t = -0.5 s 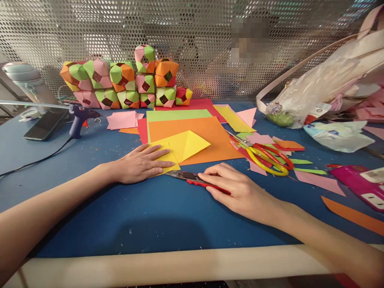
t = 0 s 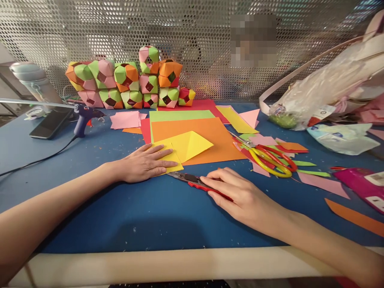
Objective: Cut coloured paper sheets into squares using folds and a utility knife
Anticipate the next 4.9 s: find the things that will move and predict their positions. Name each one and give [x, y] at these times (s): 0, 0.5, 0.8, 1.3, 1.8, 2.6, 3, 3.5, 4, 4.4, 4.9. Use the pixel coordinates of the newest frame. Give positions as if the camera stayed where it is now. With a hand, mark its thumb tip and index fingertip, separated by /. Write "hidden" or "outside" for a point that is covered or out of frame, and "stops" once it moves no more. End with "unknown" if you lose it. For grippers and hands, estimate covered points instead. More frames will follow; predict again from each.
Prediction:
red utility knife: [197, 182] [195, 182] [198, 183] [197, 181] [194, 180] [189, 183] [185, 184] [184, 185] [181, 190] [176, 201] [181, 197]
pair of yellow paper squares: [168, 158] [167, 159] [166, 161] [165, 161] [165, 161] [165, 161] [164, 160] [164, 161] [164, 161] [164, 162] [159, 160]
left hand: [166, 171]/[177, 164] [166, 171]/[177, 164] [163, 162]/[169, 162] [159, 163]/[170, 157] unknown
right hand: [213, 189]/[198, 181] [211, 189]/[195, 182] [212, 189]/[198, 181] [208, 185]/[195, 180] [207, 184]/[193, 180] [200, 188]/[187, 182] [199, 190]/[186, 183] [197, 191]/[184, 185] [195, 195]/[182, 189] [193, 209]/[177, 199] [172, 171]/[167, 153]

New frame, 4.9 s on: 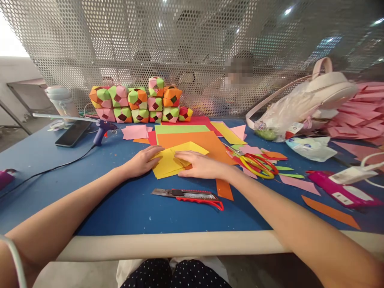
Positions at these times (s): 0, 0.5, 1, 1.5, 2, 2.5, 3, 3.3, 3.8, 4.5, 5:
pair of yellow paper squares: [168, 163] [172, 161] [181, 149] [198, 141] [202, 140] stops
creased yellow paper sheet: [189, 150] [189, 150] [189, 150] [180, 155] [176, 157] [170, 162] [171, 170] [177, 167] [194, 152] [184, 151] [180, 149]
left hand: [160, 157]/[164, 150] [168, 167]/[167, 162] [166, 160]/[164, 143] [162, 163]/[158, 155] [152, 160]/[147, 153] [149, 151]/[146, 141] [159, 166]/[157, 152] [164, 163]/[161, 148] [170, 148]/[163, 144] [161, 142]/[156, 137] [164, 137]/[162, 137]
right hand: [178, 174]/[173, 159] [182, 161]/[180, 165] [191, 149]/[183, 148] [195, 147]/[195, 142] [188, 154]/[190, 151] [186, 157]/[179, 149] [185, 162]/[181, 154] [187, 153]/[183, 143] [187, 147]/[185, 145] [183, 155]/[178, 159] [182, 161]/[178, 165]

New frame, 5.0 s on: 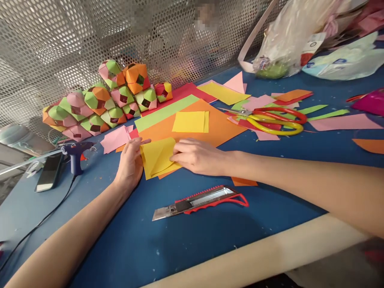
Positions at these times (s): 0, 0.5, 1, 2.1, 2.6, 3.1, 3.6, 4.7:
left hand: [141, 141]/[142, 140] [150, 155]/[144, 142] [152, 157]/[146, 143] [153, 159]/[149, 144] [148, 154]/[151, 144] [157, 181]/[164, 179] [157, 181]/[162, 181] [188, 189]/[182, 179]
right hand: [175, 159]/[174, 164] [176, 165]/[178, 170] [182, 165]/[182, 169] [189, 163]/[182, 169] [194, 158]/[182, 168] [199, 160]/[189, 172] [201, 161]/[184, 170] [194, 165]/[183, 174]

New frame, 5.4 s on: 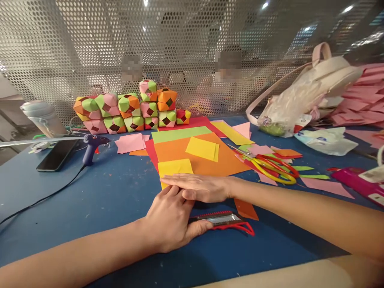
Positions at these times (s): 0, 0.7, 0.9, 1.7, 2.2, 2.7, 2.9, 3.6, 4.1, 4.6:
creased yellow paper sheet: [175, 171] [177, 177] [177, 176] [175, 168] [173, 155] [172, 160] stops
left hand: [212, 226]/[197, 198] [216, 230]/[195, 202] [217, 231]/[195, 202] [209, 222]/[198, 208] [172, 165]/[173, 165] [165, 168]/[159, 149] [168, 174]/[172, 160] [187, 200]/[180, 187] [185, 198]/[178, 189] [177, 187]/[174, 185]
right hand: [181, 196]/[162, 182] [169, 184]/[157, 166] [182, 179]/[171, 161] [181, 163]/[183, 160] [172, 166]/[169, 168] [187, 174]/[179, 168] [183, 183]/[177, 175] [187, 184]/[185, 175] [186, 194]/[176, 174] [192, 176]/[186, 172]

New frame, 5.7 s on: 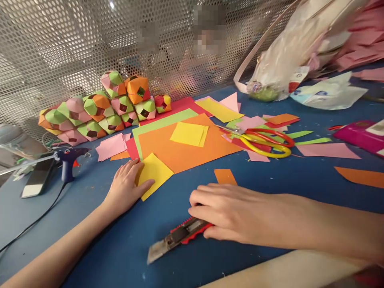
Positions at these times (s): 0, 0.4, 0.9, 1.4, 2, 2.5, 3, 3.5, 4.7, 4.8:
red utility knife: [186, 232] [184, 189] [189, 163] [190, 160] [190, 159] [190, 159] [189, 160] [195, 173] [206, 178] [206, 178]
creased yellow paper sheet: [154, 174] [153, 175] [153, 180] [156, 180] stops
left hand: [152, 180]/[145, 165] [151, 180]/[143, 163] [144, 175]/[146, 170] [149, 178]/[144, 166] [149, 177]/[145, 166] [149, 178]/[143, 166] [142, 184]/[144, 187] [144, 179]/[145, 161] [152, 185]/[159, 175] [152, 185]/[159, 175]
right hand: [209, 236]/[207, 224] [201, 187]/[193, 185] [198, 165]/[196, 162] [200, 162]/[199, 159] [199, 162]/[198, 158] [199, 161]/[198, 157] [199, 163]/[196, 160] [206, 174]/[198, 169] [216, 181]/[205, 175] [216, 180]/[205, 175]

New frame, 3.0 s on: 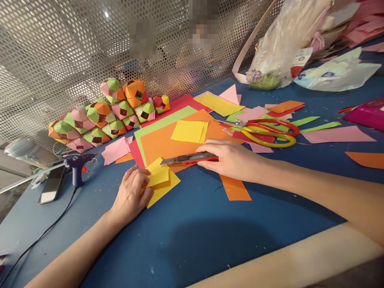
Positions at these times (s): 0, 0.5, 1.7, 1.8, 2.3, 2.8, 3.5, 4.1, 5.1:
red utility knife: [191, 158] [197, 170] [209, 175] [209, 175] [210, 174] [212, 175] [213, 177] [213, 183] [211, 194]
left hand: [146, 184]/[148, 187] [148, 180]/[147, 163] [155, 185]/[162, 175] [155, 185]/[162, 175] [155, 185]/[162, 175] [155, 185]/[162, 175] [157, 186]/[162, 175] [159, 189]/[165, 176] [159, 188]/[166, 176]
right hand: [200, 160]/[197, 157] [208, 170]/[199, 167] [218, 177]/[207, 172] [218, 176]/[207, 172] [219, 176]/[208, 171] [220, 175]/[210, 173] [223, 178]/[214, 174] [224, 185]/[212, 180] [226, 196]/[218, 193]

